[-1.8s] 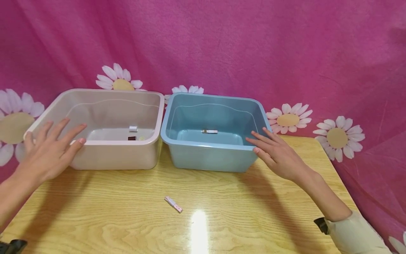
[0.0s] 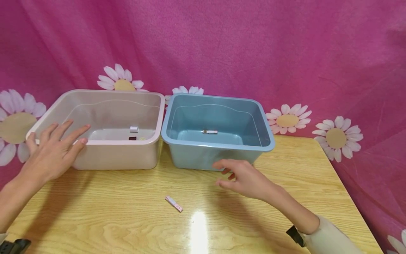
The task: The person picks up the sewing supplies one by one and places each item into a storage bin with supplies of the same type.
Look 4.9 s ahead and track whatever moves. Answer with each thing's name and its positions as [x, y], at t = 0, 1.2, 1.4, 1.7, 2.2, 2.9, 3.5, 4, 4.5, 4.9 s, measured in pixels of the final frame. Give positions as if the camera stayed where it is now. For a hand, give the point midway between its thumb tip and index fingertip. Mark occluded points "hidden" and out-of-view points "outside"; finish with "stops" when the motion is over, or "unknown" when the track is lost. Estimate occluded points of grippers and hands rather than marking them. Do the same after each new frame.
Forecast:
small pink and white sewing supply pack: [174, 204] [174, 204] [174, 204] [174, 204] [174, 204] [174, 203] [178, 197] [188, 186] [210, 167] [226, 147]
right hand: [217, 174] [191, 186] [189, 188] [182, 192] [173, 199] [177, 201] [181, 195] [191, 184] [212, 166] [226, 146]

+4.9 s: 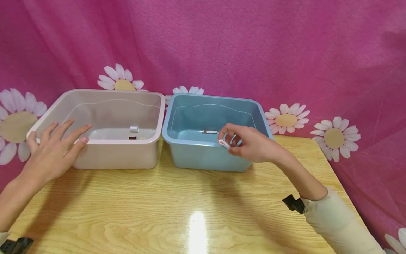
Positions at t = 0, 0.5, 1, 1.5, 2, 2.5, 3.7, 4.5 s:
small pink and white sewing supply pack: [226, 146] [231, 131] [229, 126] [224, 127] [218, 129] [215, 131] [215, 133] hidden
right hand: [226, 146] [231, 132] [230, 128] [226, 128] [220, 130] [219, 132] [217, 134] [217, 129]

